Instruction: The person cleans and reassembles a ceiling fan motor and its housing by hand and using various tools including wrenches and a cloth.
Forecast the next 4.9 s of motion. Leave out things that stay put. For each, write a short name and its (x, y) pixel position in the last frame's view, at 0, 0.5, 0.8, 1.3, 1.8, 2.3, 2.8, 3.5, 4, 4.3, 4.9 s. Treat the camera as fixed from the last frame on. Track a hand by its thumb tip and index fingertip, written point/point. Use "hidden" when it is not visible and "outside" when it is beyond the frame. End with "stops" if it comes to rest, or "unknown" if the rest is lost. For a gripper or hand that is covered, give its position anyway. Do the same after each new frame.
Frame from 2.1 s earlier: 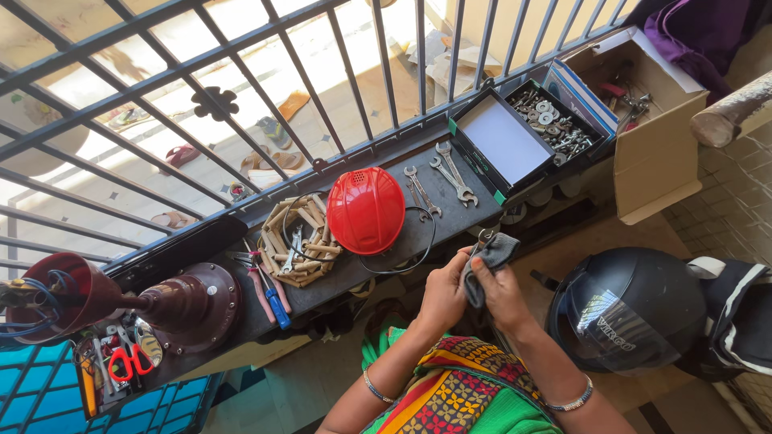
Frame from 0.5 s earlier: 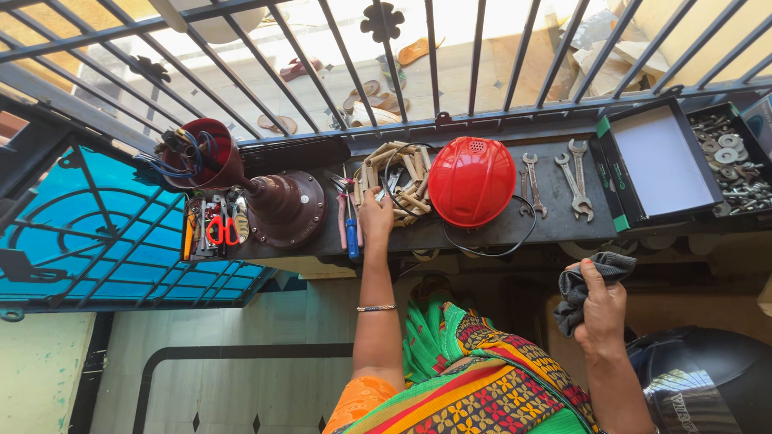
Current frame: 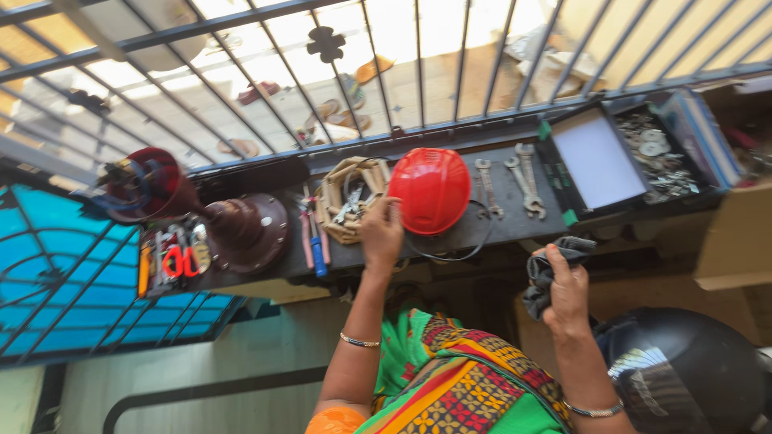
grey cloth: (551, 271) (591, 303) (595, 307) (591, 306) (581, 300) (573, 299) (572, 298) (562, 298) (503, 229) (497, 194) (485, 188)
small thin wrench: (481, 197) (481, 197) (481, 197) (481, 197) (481, 197) (502, 189) (499, 198) (497, 210) (519, 178) (488, 186) (467, 192)
medium open-end wrench: (490, 188) (490, 188) (490, 188) (496, 173) (505, 177) (511, 197) stops
left hand: (396, 205)/(397, 204) (504, 230)/(513, 211) (503, 214)/(502, 215) (497, 191)/(493, 191) (504, 205)/(502, 199) (504, 228)/(502, 205) (484, 221)/(486, 220) (488, 233)/(488, 236) (503, 169)/(498, 163) (492, 188)/(491, 182) (456, 203)/(454, 201)
right hand: (551, 247)/(540, 256) (599, 280)/(588, 285) (607, 284)/(598, 288) (605, 288)/(586, 294) (594, 281)/(578, 289) (585, 278)/(570, 286) (583, 278)/(569, 285) (569, 278)/(558, 284) (526, 205)/(509, 208) (506, 167)/(498, 174) (490, 163)/(489, 157)

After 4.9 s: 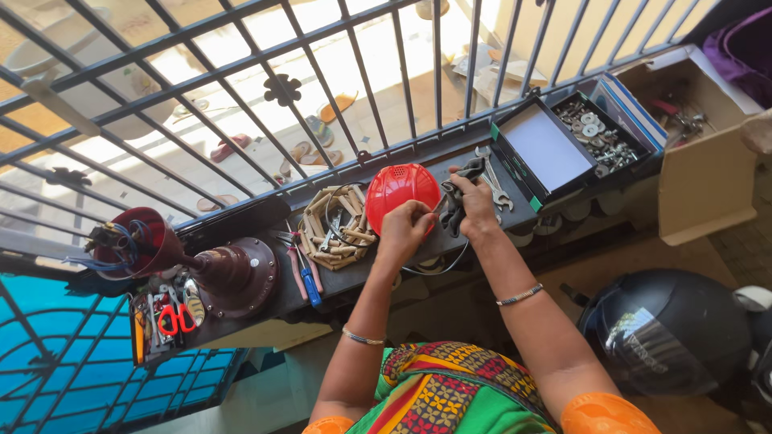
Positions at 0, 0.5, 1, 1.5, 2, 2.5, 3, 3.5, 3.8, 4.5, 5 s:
grey cloth: (456, 199) (363, 273) (333, 297) (359, 303) (393, 285) (466, 283) (508, 295) (484, 272) (448, 251) (392, 250) (364, 270)
small thin wrench: (438, 206) (337, 247) (308, 266) (326, 226) hidden hidden hidden hidden hidden hidden hidden
medium open-end wrench: (483, 202) (483, 202) (483, 202) (483, 202) (483, 202) (483, 202) (484, 211) (466, 199) (464, 237) (392, 243) (332, 243)
left hand: (431, 218)/(429, 216) (320, 224)/(318, 219) (311, 258)/(325, 261) (325, 235)/(324, 219) (330, 229)/(330, 224) (445, 231)/(450, 219) (490, 256)/(504, 239) (448, 195)/(447, 191) (436, 242)/(434, 239) (369, 256)/(359, 255) (284, 218)/(291, 222)
right hand: (455, 175)/(453, 169) (351, 266)/(354, 261) (332, 288)/(330, 288) (356, 286)/(356, 286) (396, 266)/(394, 268) (476, 263)/(473, 264) (520, 275)/(517, 274) (498, 249)/(490, 247) (454, 236)/(443, 237) (396, 237)/(385, 239) (366, 255)/(361, 258)

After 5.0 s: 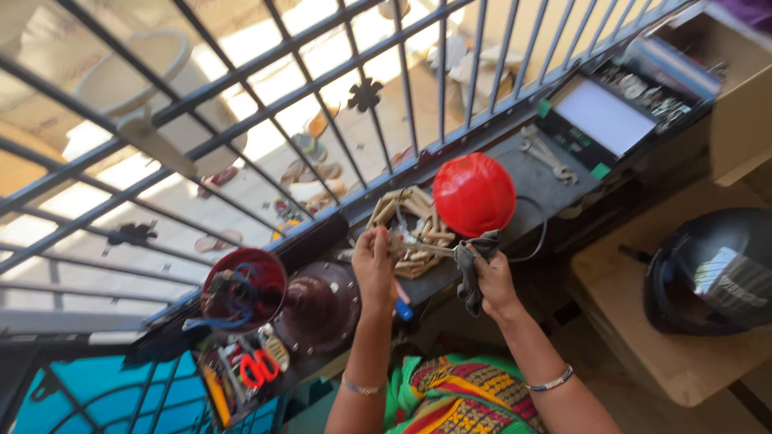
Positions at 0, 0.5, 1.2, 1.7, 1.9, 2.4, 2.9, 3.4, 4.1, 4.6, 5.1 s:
grey cloth: (473, 265) (426, 277) (450, 259) (447, 268) (448, 270) (445, 277) (484, 278) (508, 292) (572, 285) (619, 280) (611, 270)
medium open-end wrench: (428, 248) (402, 262) (434, 281) (436, 288) (436, 284) (437, 292) (427, 297) (396, 241) hidden hidden hidden
long open-end wrench: (545, 160) (545, 160) (545, 160) (545, 160) (545, 160) (545, 160) (545, 160) (545, 160) (545, 160) (543, 159) (564, 160)
left hand: (381, 234)/(386, 236) (382, 260)/(383, 247) (426, 301)/(433, 290) (436, 304)/(437, 309) (436, 299)/(436, 306) (440, 302)/(436, 299) (424, 307)/(427, 310) (412, 255)/(393, 241) (530, 223)/(525, 204) (545, 179)/(552, 168) (564, 167)/(561, 161)
right hand: (471, 250)/(464, 255) (421, 262)/(415, 265) (451, 238)/(438, 241) (448, 246)/(435, 245) (446, 256)/(440, 249) (441, 268)/(445, 265) (505, 248)/(491, 252) (532, 260)/(518, 266) (603, 260)/(584, 264) (655, 257)/(635, 259) (646, 247)/(625, 249)

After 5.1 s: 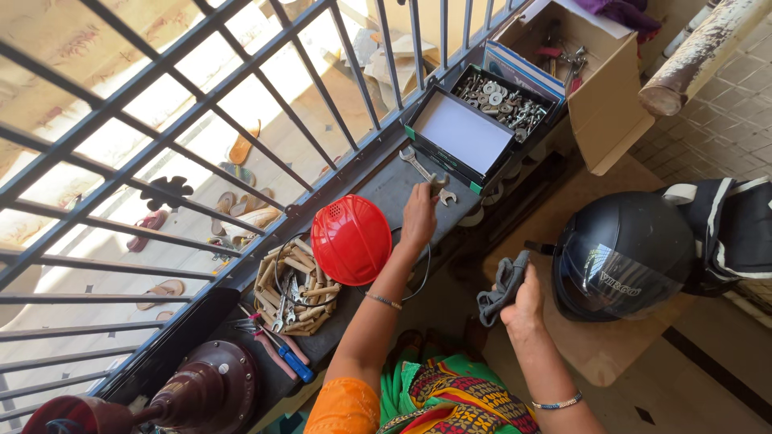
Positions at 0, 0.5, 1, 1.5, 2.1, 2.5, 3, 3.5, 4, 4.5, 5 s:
grey cloth: (502, 288) (446, 267) (397, 300) (328, 347) (310, 330) (307, 360) (322, 321) (348, 355) (337, 380) (372, 362) (413, 322)
long open-end wrench: (435, 187) (434, 256) (356, 313) (294, 322) (302, 338) (303, 319) (309, 343) (298, 356) (283, 346) (293, 298) hidden
left hand: (436, 195)/(431, 189) (435, 262)/(437, 258) (345, 338)/(350, 309) (265, 326)/(283, 319) (287, 336)/(316, 340) (283, 344)/(304, 351) (301, 369)/(315, 371) (244, 364)/(272, 362) (296, 345)/(285, 326) (295, 299)/(302, 292) (304, 294)/(296, 279)
right hand: (529, 259)/(510, 265) (449, 239)/(442, 238) (401, 269)/(393, 279) (321, 328)/(313, 323) (301, 307)/(297, 308) (297, 341)/(294, 339) (318, 299)/(314, 298) (340, 321)/(335, 330) (328, 351)/(322, 351) (370, 331)/(366, 338) (420, 294)/(413, 297)

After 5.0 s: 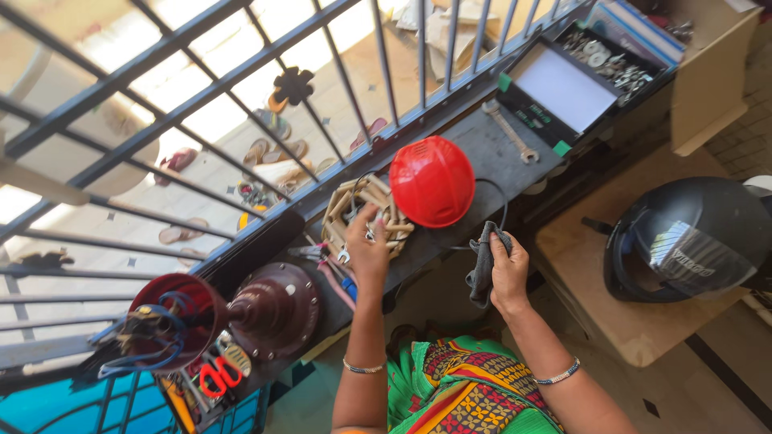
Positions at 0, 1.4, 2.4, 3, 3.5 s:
grey cloth: (484, 262) (521, 211) (414, 259) (359, 275) (380, 254)
large open-end wrench: (510, 131) (509, 152) (438, 190) (341, 230) (357, 227)
left hand: (381, 220)/(375, 205) (492, 167)/(489, 160) (401, 258)/(394, 236) (335, 264)/(353, 247) (349, 249)/(373, 261)
right hand: (494, 235)/(486, 237) (540, 189)/(524, 189) (398, 247)/(400, 237) (349, 279)/(353, 269) (392, 231)/(366, 226)

